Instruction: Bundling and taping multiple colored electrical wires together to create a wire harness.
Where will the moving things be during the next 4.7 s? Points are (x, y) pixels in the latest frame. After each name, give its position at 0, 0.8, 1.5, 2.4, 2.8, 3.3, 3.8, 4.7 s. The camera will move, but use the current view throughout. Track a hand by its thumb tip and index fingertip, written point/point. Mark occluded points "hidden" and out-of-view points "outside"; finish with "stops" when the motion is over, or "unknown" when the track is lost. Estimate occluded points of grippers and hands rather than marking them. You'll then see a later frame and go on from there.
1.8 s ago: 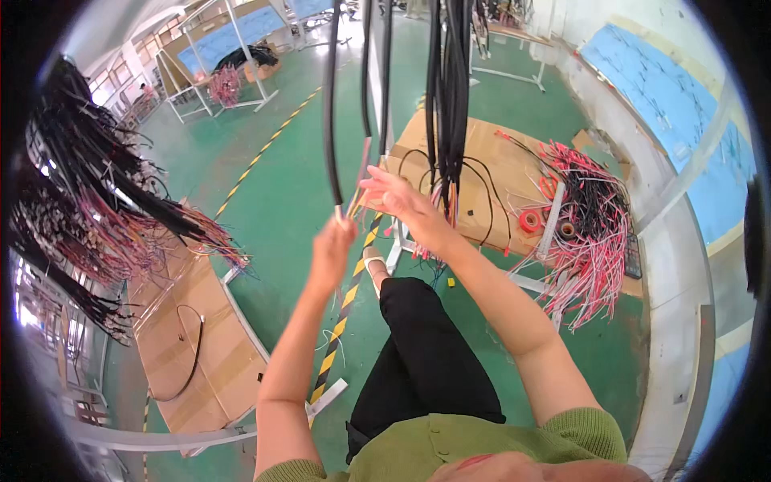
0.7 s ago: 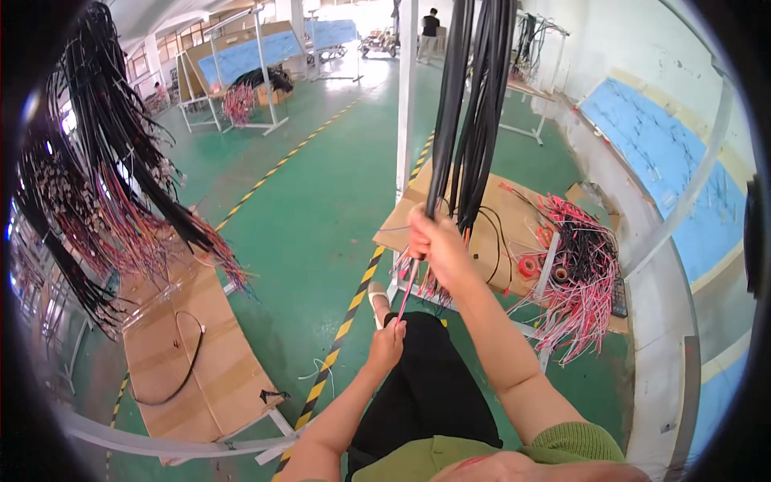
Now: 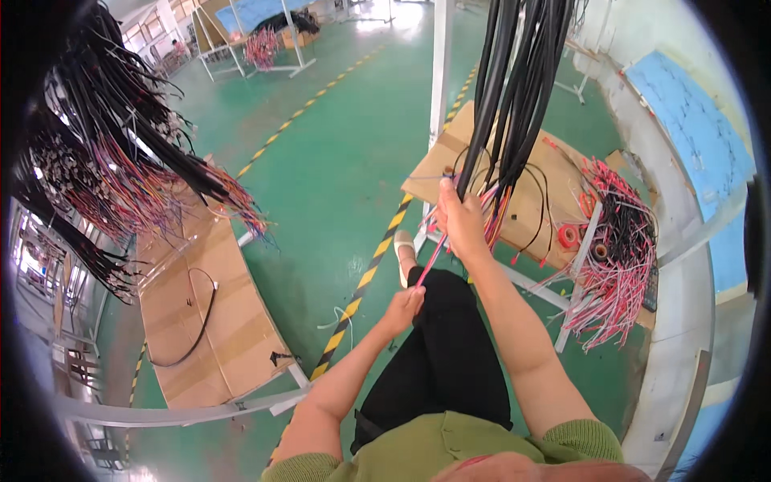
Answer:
black-sleeved bundle of colored wires: (446, 235) (453, 230) (445, 243) (436, 220) (440, 202) (464, 225) (457, 232) (463, 237)
left hand: (419, 289)/(417, 298) (395, 327)/(396, 319) (380, 345)/(381, 343) (220, 366)/(232, 380) (230, 278)/(229, 283) (352, 255)/(346, 236) (442, 245)/(439, 239) (456, 256)/(449, 257)
right hand: (444, 178)/(449, 207) (425, 255)/(417, 261) (408, 293)/(402, 295) (464, 225)/(463, 231) (438, 266)/(445, 281) (425, 301)/(434, 319) (424, 304)/(430, 322) (427, 286)/(431, 271)

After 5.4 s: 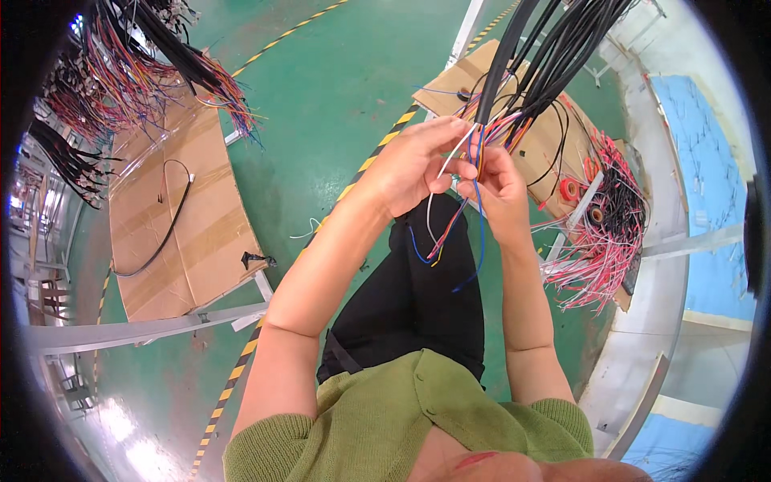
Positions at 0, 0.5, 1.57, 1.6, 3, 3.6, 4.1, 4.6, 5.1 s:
black-sleeved bundle of colored wires: (478, 133) (479, 136) (478, 137) (477, 138) (486, 182) (484, 189) (481, 192) (483, 198) (475, 199)
left hand: (467, 128)/(474, 133) (471, 132)/(475, 139) (463, 146)/(456, 136) (462, 144)/(453, 132) (425, 273)/(434, 278) (425, 273)/(429, 278) (434, 270)/(437, 277) (430, 269)/(431, 274) (430, 271)/(431, 276)
right hand: (458, 185)/(468, 150) (486, 163)/(475, 154) (469, 150)/(472, 141) (470, 149)/(473, 141) (437, 252)/(435, 243) (440, 261)/(444, 256) (438, 261)/(442, 264) (442, 254)/(446, 261) (445, 248)/(445, 252)

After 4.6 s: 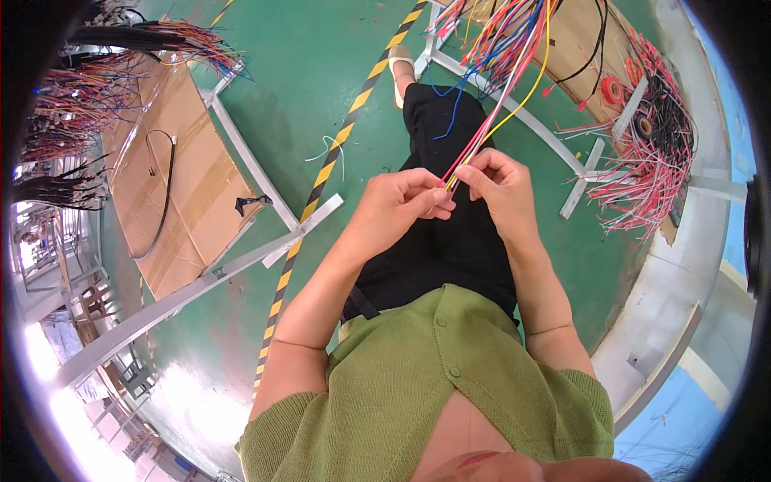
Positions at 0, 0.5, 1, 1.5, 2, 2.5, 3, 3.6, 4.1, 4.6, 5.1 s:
black-sleeved bundle of colored wires: (506, 94) (495, 96) (494, 96) (489, 95) (499, 99) (502, 99) (494, 100) (495, 99) (490, 98) (476, 96) (513, 102)
left hand: (444, 190)/(446, 194) (444, 192)/(447, 196) (442, 184)/(451, 186) (443, 186)/(448, 186) (441, 186)/(454, 191) (443, 190)/(449, 195) (440, 186)/(451, 194) (435, 182)/(446, 181) (431, 179)/(442, 179) (428, 179)/(440, 186) (424, 181)/(435, 194)
right hand: (458, 168)/(465, 176) (462, 161)/(463, 166) (460, 159)/(462, 164) (453, 165)/(457, 168) (457, 160)/(460, 168) (458, 160)/(461, 171) (455, 159)/(457, 166) (450, 158)/(456, 168) (445, 157)/(453, 167) (438, 161)/(436, 163) (443, 173)/(437, 168)

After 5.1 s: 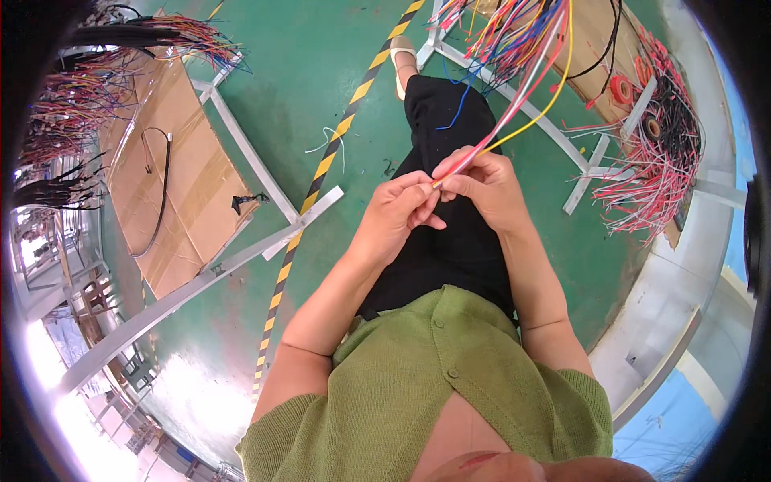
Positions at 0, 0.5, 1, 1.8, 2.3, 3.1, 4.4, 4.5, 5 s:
black-sleeved bundle of colored wires: (520, 101) (524, 98) (519, 97) (519, 98) (467, 77) (248, 73) (357, 97) (350, 105) (332, 108)
left hand: (425, 182)/(436, 196) (434, 188)/(442, 195) (431, 184)/(440, 199) (432, 190)/(427, 192) (378, 176)/(377, 185) (187, 153)/(204, 186) (252, 154)/(260, 154) (246, 166)/(256, 169) (215, 165)/(240, 164)
right hand: (444, 174)/(439, 169) (449, 173)/(447, 169) (441, 177)/(441, 169) (440, 174)/(444, 172) (442, 197)/(429, 161) (301, 55)/(303, 40) (447, 60)/(435, 43) (444, 64)/(428, 43) (441, 59)/(416, 36)

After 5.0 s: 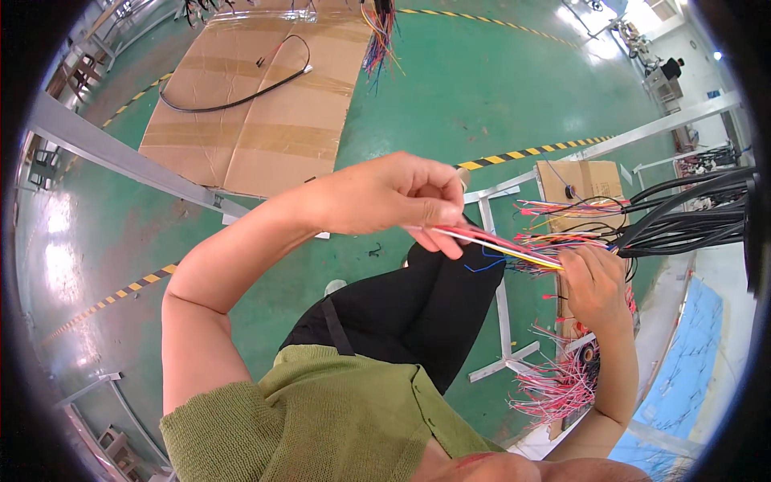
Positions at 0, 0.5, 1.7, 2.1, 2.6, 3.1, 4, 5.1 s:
black-sleeved bundle of colored wires: (524, 253) (526, 256) (536, 258) (537, 259) (537, 259) (540, 270) (533, 290) (563, 249)
left hand: (459, 207)/(457, 219) (476, 216)/(498, 217) (469, 229)/(501, 231) (485, 236)/(501, 235) (488, 220)/(509, 222) (478, 203)/(486, 201) (503, 287)/(490, 287) (449, 174)/(484, 184)
right hand: (558, 267)/(564, 253) (563, 270)/(568, 261) (565, 274)/(570, 260) (571, 274)/(576, 263) (568, 277)/(574, 268) (564, 284)/(569, 277) (547, 303)/(553, 301) (593, 283)/(595, 305)

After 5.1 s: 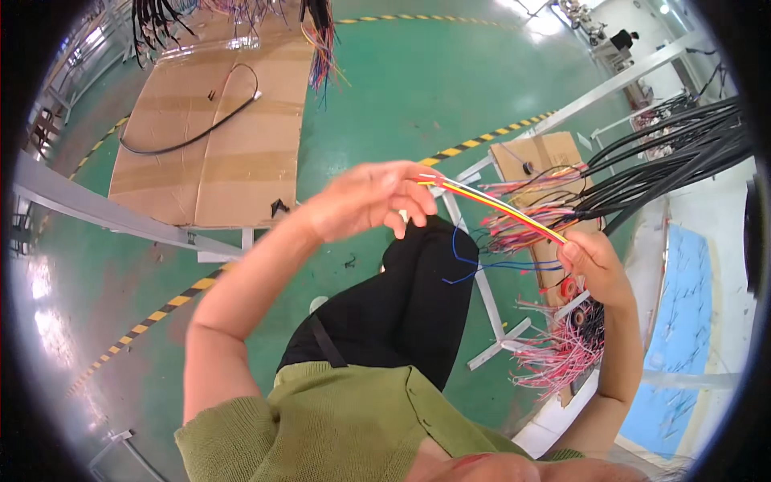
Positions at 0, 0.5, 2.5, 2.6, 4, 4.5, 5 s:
left hand: (404, 171)/(439, 175) (458, 184)/(482, 192) (484, 196)/(502, 198) (484, 196)/(502, 198) (475, 188)/(470, 183) (480, 195)/(491, 168) (492, 188)/(505, 196)
right hand: (561, 245)/(569, 266) (550, 256)/(555, 276) (548, 257)/(550, 264) (547, 257)/(550, 264) (552, 261)/(552, 271) stops

